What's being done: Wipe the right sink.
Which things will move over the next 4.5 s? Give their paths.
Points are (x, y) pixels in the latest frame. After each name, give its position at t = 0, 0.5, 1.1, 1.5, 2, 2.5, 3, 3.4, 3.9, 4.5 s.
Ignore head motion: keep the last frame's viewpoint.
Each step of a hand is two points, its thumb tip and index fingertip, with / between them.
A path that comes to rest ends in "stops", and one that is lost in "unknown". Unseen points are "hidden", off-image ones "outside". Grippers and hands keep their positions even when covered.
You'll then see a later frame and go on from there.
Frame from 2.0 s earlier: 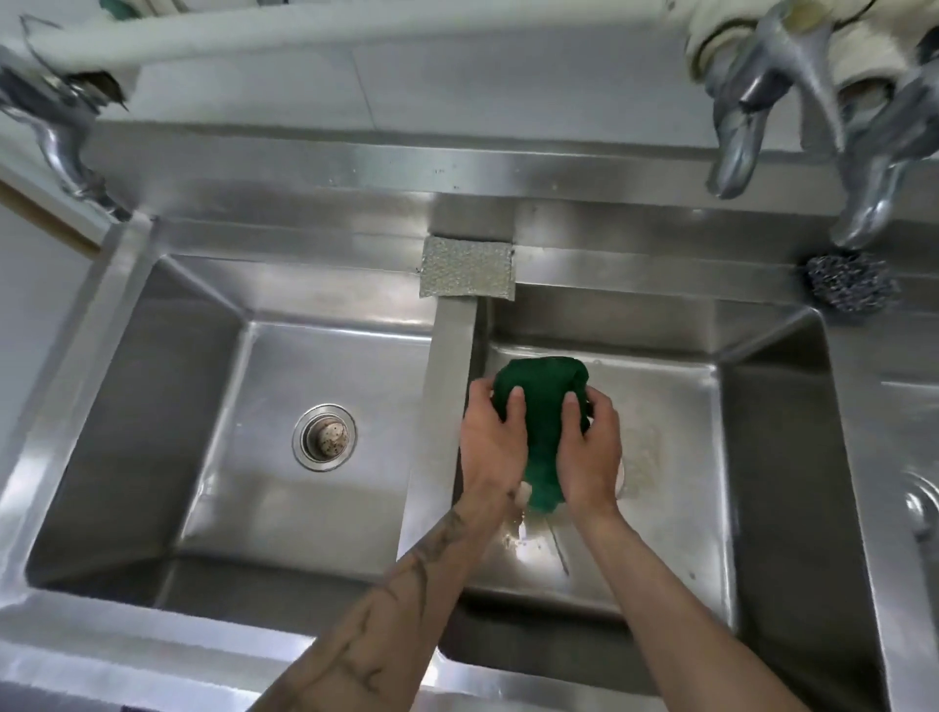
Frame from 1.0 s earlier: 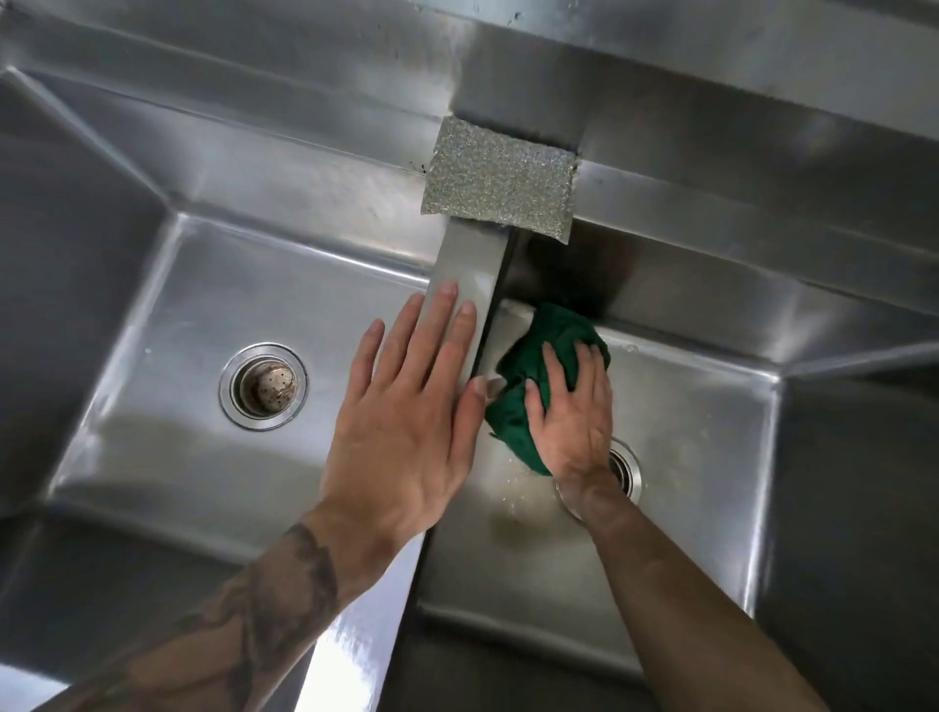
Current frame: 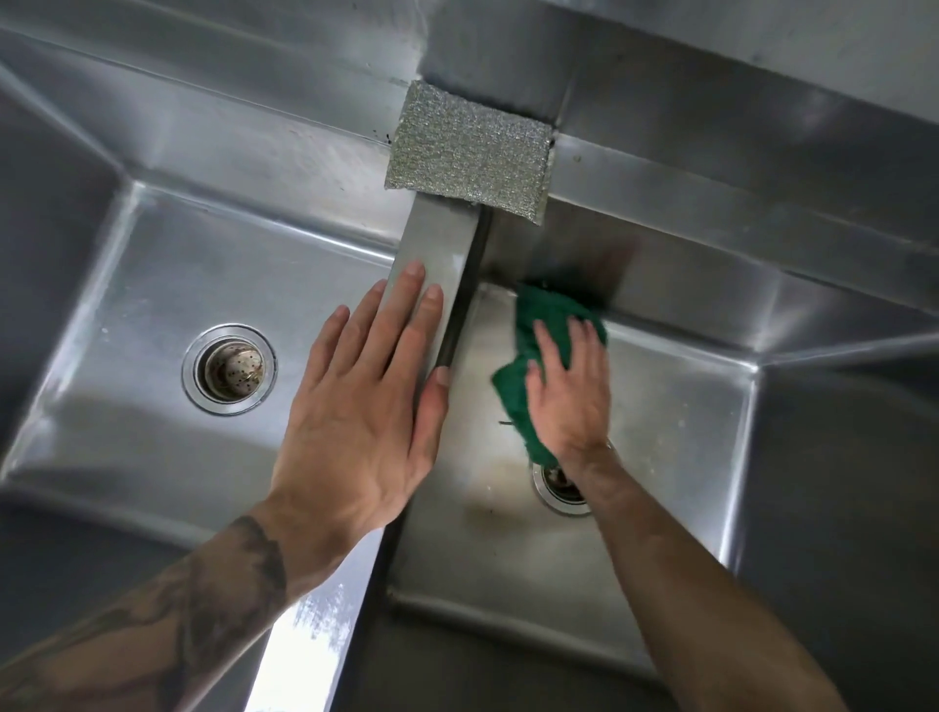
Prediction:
green cloth: (543, 364) (525, 380) (499, 387) (485, 454) (471, 497) (487, 527) (485, 540) (527, 550) (553, 559) (563, 556)
left hand: (432, 367)/(422, 290) (433, 364)/(421, 288) (433, 362)/(423, 284) (434, 362)/(424, 284) (434, 362)/(424, 285) (405, 479)/(385, 394) (411, 479)/(386, 391) (413, 480)/(384, 390) (454, 520)/(451, 437) (466, 526)/(453, 454)
right hand: (535, 359)/(549, 324) (519, 376)/(526, 337) (489, 384)/(500, 344) (475, 455)/(478, 410) (461, 516)/(457, 462) (495, 565)/(480, 513) (495, 582)/(473, 532) (538, 594)/(516, 538) (564, 604)/(542, 549) (570, 599)/(550, 546)

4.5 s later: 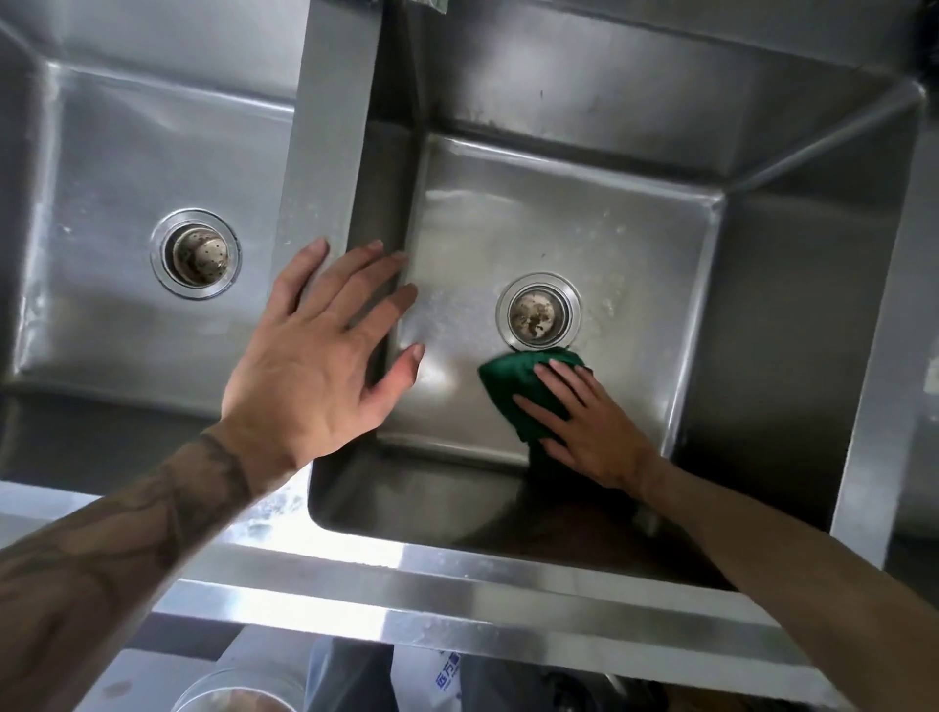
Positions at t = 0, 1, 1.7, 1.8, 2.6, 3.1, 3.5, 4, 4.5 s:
green cloth: (534, 396) (582, 362) (547, 413) (556, 412) (622, 350) (633, 314) (620, 272) (579, 232) (537, 216)
left hand: (412, 338)/(397, 281) (413, 342)/(398, 291) (405, 335)/(397, 294) (403, 335)/(398, 296) (405, 334)/(407, 298) stops
right hand: (543, 432)/(521, 389) (557, 372)/(592, 343) (556, 390)/(588, 407) (564, 392)/(599, 407) (622, 338)/(659, 336) (633, 295)/(671, 275) (623, 256)/(654, 226) (572, 224)/(596, 199) (520, 213)/(543, 184)

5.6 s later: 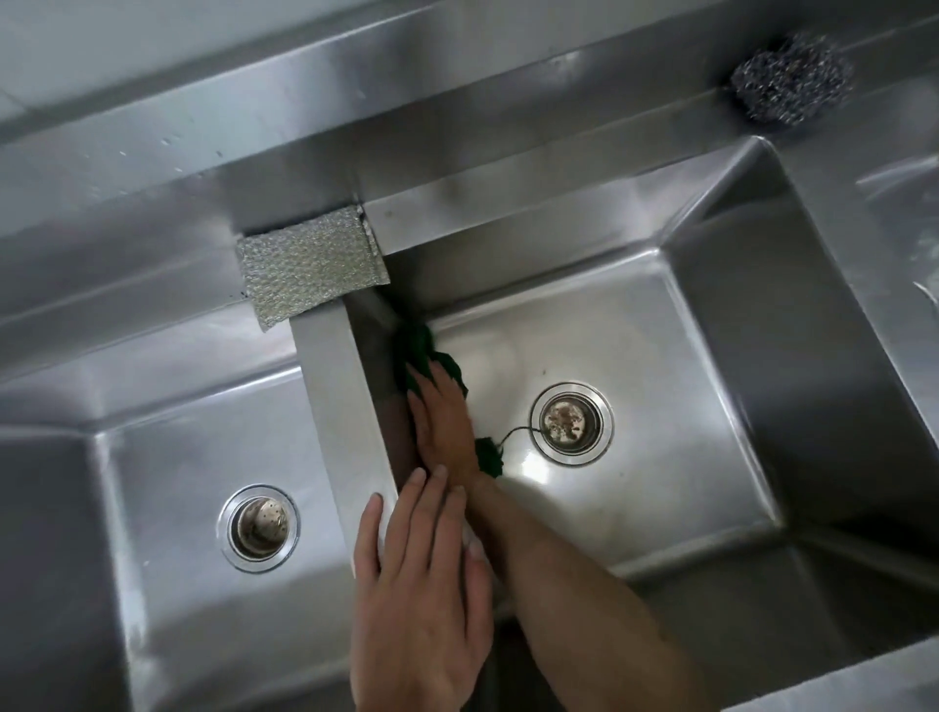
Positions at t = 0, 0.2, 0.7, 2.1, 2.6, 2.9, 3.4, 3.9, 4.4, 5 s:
green cloth: (430, 382) (415, 384) (400, 381) (427, 454) (444, 491) (450, 554) (479, 624) (526, 651) (576, 641) (609, 627)
left hand: (466, 541)/(454, 491) (465, 542)/(452, 493) (415, 533)/(379, 471) (402, 538)/(375, 466) (404, 532)/(378, 467) (403, 545)/(376, 470) (392, 543)/(376, 469) (396, 537)/(377, 469) (472, 658)/(412, 600) (548, 684)/(467, 649)
right hand: (412, 391)/(408, 367) (413, 402)/(408, 388) (383, 348)/(375, 340) (425, 455)/(410, 455) (435, 501)/(432, 484) (434, 562)/(423, 525) (468, 622)/(449, 580) (532, 638)/(516, 623) (569, 654)/(544, 631) (622, 633)/(600, 616)

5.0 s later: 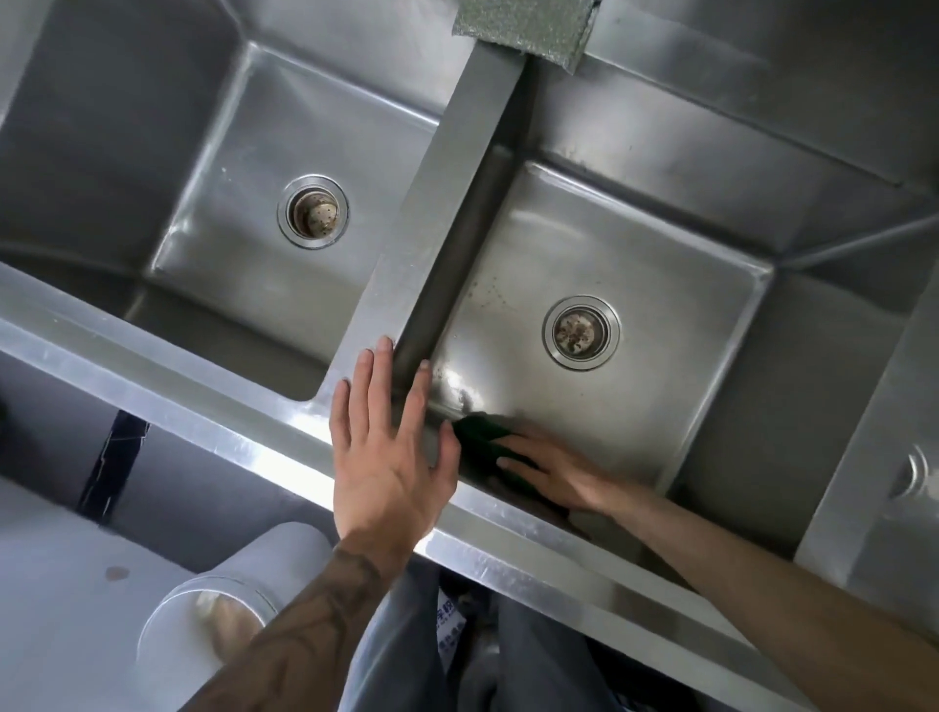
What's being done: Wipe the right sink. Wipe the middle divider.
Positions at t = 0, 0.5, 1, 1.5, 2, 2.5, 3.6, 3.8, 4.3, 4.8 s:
green cloth: (494, 454) (518, 469) (544, 487) (575, 499) (606, 516) (624, 527) (682, 462) (714, 514) (759, 487) (796, 464)
left hand: (443, 421)/(411, 364) (445, 418)/(412, 367) (448, 420)/(413, 368) (446, 422)/(413, 368) (447, 422)/(414, 372) (452, 428)/(424, 377) (698, 466)/(668, 450) (736, 474)/(715, 475) (764, 453)/(761, 461) (795, 434)/(810, 441)
right hand: (501, 459)/(492, 448) (533, 476)/(519, 462) (566, 500)/(547, 487) (594, 513)/(575, 503) (618, 528)/(600, 516) (628, 527)/(611, 522) (838, 541)/(875, 500) (845, 540)/(875, 501) (841, 538)/(880, 498) (851, 506)/(887, 460)

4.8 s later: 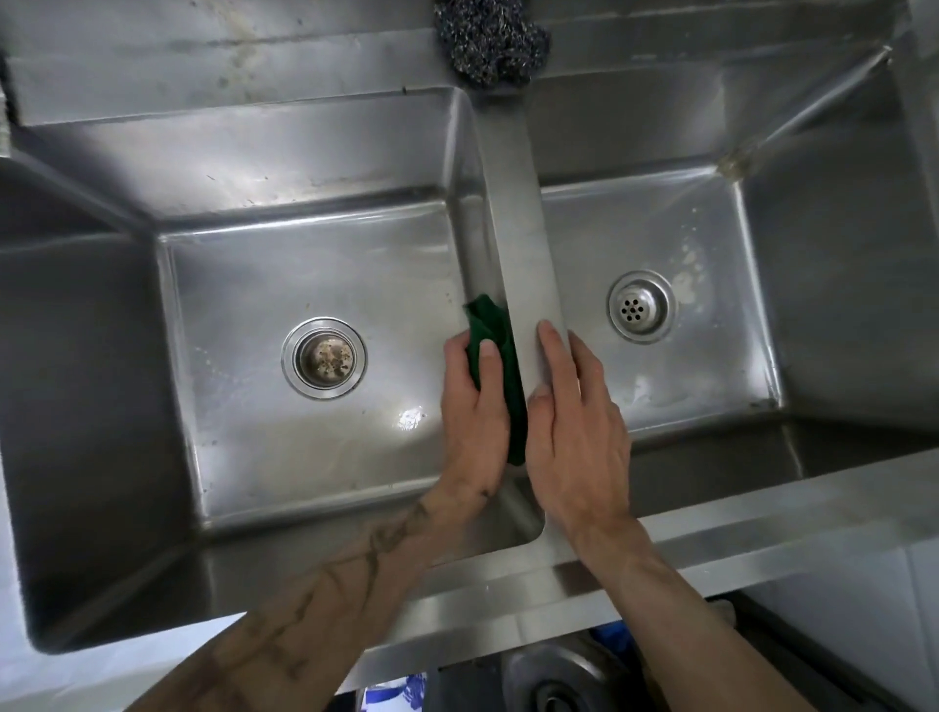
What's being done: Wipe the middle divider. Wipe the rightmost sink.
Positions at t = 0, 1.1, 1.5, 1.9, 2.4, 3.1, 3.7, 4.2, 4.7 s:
green cloth: (502, 374) (483, 292) (481, 248) (474, 219) (467, 193) (465, 202) (462, 230) (514, 262) (668, 287)
left hand: (486, 348)/(498, 347) (469, 268)/(475, 264) (465, 215)/(480, 223) (455, 182)/(467, 190) (445, 151)/(456, 167) (451, 156)/(455, 178) (453, 198)/(460, 218) (483, 206)/(508, 224) (640, 223)/(667, 240)
right hand: (545, 386)/(550, 327) (544, 387)/(548, 324) (542, 386)/(549, 326) (545, 390)/(548, 329) (546, 387)/(552, 322) (536, 396)/(557, 319) (538, 396)/(550, 327) (552, 381)/(541, 320) (717, 299)/(672, 272)

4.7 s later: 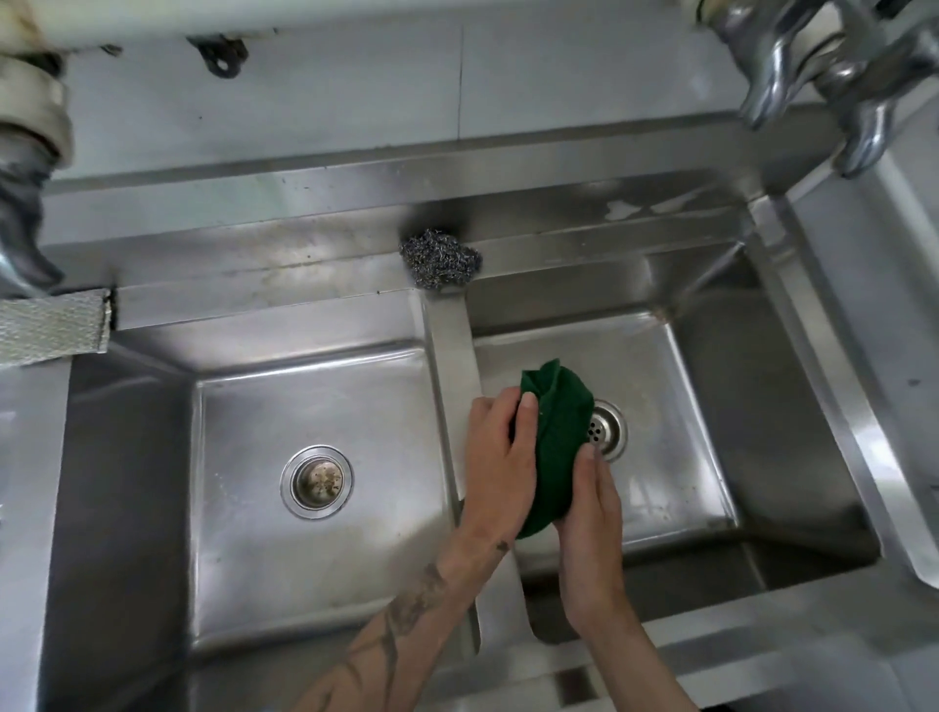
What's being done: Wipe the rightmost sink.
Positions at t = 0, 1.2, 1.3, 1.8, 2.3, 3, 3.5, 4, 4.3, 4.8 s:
green cloth: (553, 440) (519, 364) (517, 365) (553, 358) (575, 357) (526, 415) (527, 433) (529, 438) (526, 393) (527, 406)
left hand: (527, 395)/(547, 407) (489, 370)/(458, 334) stops
right hand: (588, 451)/(561, 426) (513, 369)/(509, 343) (505, 372)/(502, 344) (530, 362)/(538, 340) (552, 360)/(561, 336) (503, 443)/(493, 410) (506, 462)/(493, 429) (515, 461)/(502, 430) (504, 417)/(500, 387) (504, 430)/(499, 398)

